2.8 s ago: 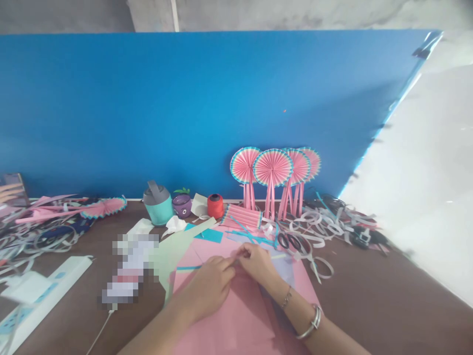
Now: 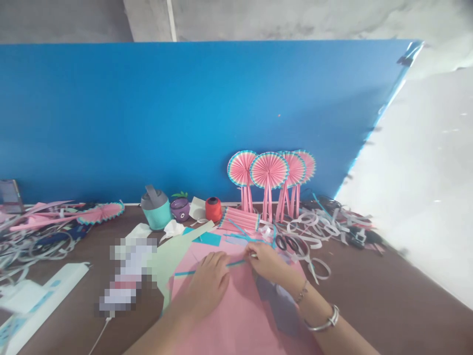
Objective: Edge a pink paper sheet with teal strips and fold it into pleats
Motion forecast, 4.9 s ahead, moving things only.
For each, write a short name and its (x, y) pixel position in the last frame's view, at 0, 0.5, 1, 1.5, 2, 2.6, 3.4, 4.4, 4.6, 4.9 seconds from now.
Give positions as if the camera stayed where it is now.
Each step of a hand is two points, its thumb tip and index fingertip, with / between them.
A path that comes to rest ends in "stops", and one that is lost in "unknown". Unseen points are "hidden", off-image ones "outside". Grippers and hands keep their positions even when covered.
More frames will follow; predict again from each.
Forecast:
pink paper sheet with teal edge: (224, 316) (226, 315) (225, 312) (225, 313) (224, 315) (220, 314) (220, 314) (228, 275) (226, 257) (228, 257)
left hand: (225, 272)/(232, 263) (225, 268)/(226, 272) (223, 269)/(226, 271) (223, 269)/(227, 272) (225, 267)/(229, 274) (222, 263)/(225, 274) (222, 263)/(225, 274) (202, 241)/(202, 243) (201, 240)/(200, 238) (197, 241)/(199, 234)
right hand: (250, 257)/(244, 259) (247, 247)/(242, 249) (248, 244)/(245, 240) (255, 242)/(252, 244) (234, 264)/(235, 268) (241, 255)/(235, 258) (240, 254)/(238, 259) (265, 235)/(257, 229) (258, 235)/(253, 232) (259, 241)/(252, 237)

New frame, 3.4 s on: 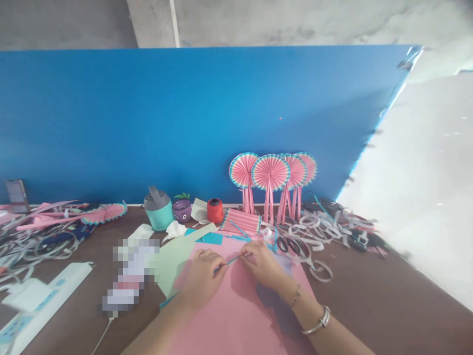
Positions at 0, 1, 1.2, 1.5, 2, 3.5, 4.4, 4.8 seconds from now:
pink paper sheet with teal edge: (222, 316) (228, 273) (226, 255) (229, 256) (233, 294) (240, 284) (230, 282) (230, 282)
thin teal paper strip: hidden hidden hidden hidden hidden (246, 233) (221, 257) (220, 257)
left hand: (223, 264)/(227, 275) (204, 242)/(204, 245) (203, 241)/(202, 239) (199, 242)/(201, 235) (205, 253)/(206, 252) (221, 289)/(232, 297) (206, 242)/(208, 247) (203, 249)/(200, 256)
right hand: (242, 256)/(240, 261) (266, 237)/(258, 231) (259, 236)/(254, 234) (260, 243)/(253, 239) (259, 264)/(244, 257) (248, 229)/(245, 232) (236, 264)/(234, 265) (238, 258)/(233, 260)

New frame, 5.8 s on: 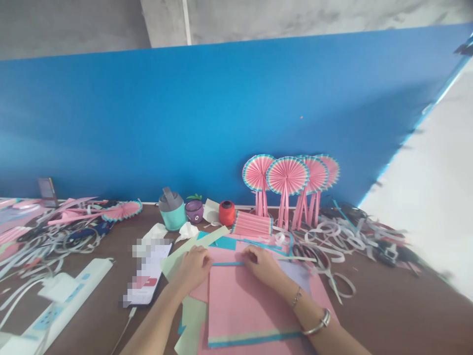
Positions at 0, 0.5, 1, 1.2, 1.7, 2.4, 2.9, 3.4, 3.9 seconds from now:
thin teal paper strip: (229, 264) (230, 264) (229, 263) (229, 263) (229, 255) (248, 239) (265, 245) stops
left hand: (208, 259)/(209, 267) (208, 259)/(209, 267) (208, 258)/(210, 267) (208, 258)/(209, 266) (209, 249)/(210, 257) (198, 246)/(198, 253) (201, 250)/(200, 258) (200, 250)/(201, 255) (202, 250)/(204, 255)
right hand: (247, 259)/(242, 259) (245, 257)/(243, 258) (245, 256)/(243, 258) (245, 257)/(243, 258) (248, 255)/(243, 252) (268, 231)/(265, 230) (298, 227)/(295, 230) (313, 238)/(309, 243) (321, 249)/(314, 246)

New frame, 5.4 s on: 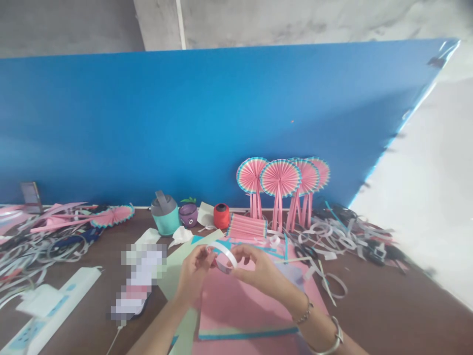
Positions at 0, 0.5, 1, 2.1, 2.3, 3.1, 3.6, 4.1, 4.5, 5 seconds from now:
white tape roll: (223, 257) (224, 265) (222, 263) (231, 269) (235, 275) (241, 285) (231, 261) (231, 259) (233, 258) (232, 264)
left hand: (215, 251)/(215, 256) (217, 261)/(222, 250) (219, 257)/(218, 246) (215, 268)/(226, 259) (216, 271)/(227, 267) (228, 278)/(231, 272) (217, 255)/(214, 261) (218, 260)/(218, 267) (221, 264)/(219, 271) (219, 270)/(220, 276)
right hand: (230, 270)/(228, 261) (226, 271)/(230, 281) (226, 278)/(225, 286) (236, 264)/(237, 272) (238, 261)/(244, 269) (242, 263)/(254, 269) (224, 277)/(224, 274) (233, 269)/(243, 282) (236, 270)/(253, 276) (234, 271)/(248, 280)

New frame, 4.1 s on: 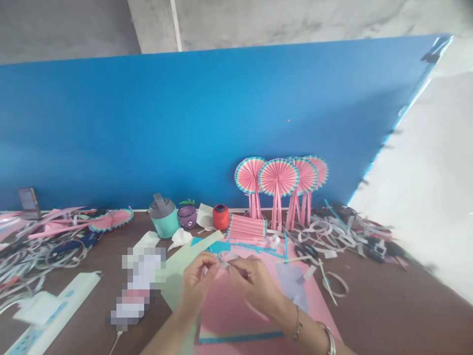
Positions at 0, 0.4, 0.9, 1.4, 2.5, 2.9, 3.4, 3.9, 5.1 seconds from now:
pink paper sheet with teal edge: (238, 310) (238, 310) (238, 310) (238, 310) (238, 310) (238, 310) (233, 300) (243, 305) (239, 310)
white tape roll: (230, 260) (232, 259) (231, 266) (236, 257) (293, 251) stops
left hand: (218, 261)/(217, 269) (220, 266)/(219, 272) (218, 272)/(220, 278) (205, 254)/(205, 259) (203, 248)/(208, 246) (203, 287)/(209, 290) (209, 316)/(217, 299) (223, 313)/(229, 299) (216, 316)/(225, 293)
right hand: (232, 271)/(243, 284) (236, 272)/(253, 277) (234, 272)/(248, 281) (246, 253)/(256, 265) (229, 250)/(226, 257) (216, 262)/(225, 264) (216, 262)/(223, 262) (243, 238)/(247, 246) (231, 265)/(231, 275)

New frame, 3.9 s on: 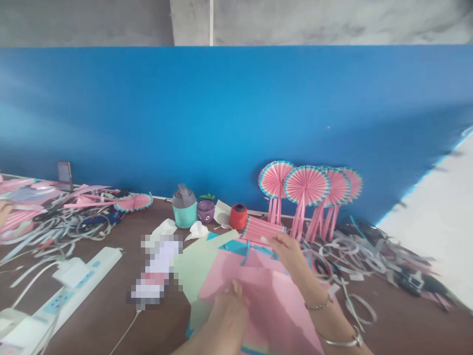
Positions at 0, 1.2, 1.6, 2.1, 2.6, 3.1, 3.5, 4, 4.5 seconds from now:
pink paper sheet with teal edge: (260, 311) (259, 316) (260, 316) (260, 316) (260, 316) (266, 313) (267, 314) (269, 319) (272, 316)
left hand: (232, 314)/(239, 301) (228, 315)/(237, 294) (228, 311)/(237, 286) (227, 299)/(239, 280) (224, 304)/(239, 274) (224, 301)/(242, 274) (223, 290)/(238, 276) (227, 268)/(234, 260) (242, 263)/(232, 273)
right hand: (262, 242)/(266, 251) (244, 267)/(244, 277) (244, 266)/(243, 276) (245, 267)/(241, 275) (244, 269)/(241, 274) (263, 255)/(258, 257) (258, 264)/(253, 268) (251, 275)/(243, 271) (249, 271)/(241, 268)

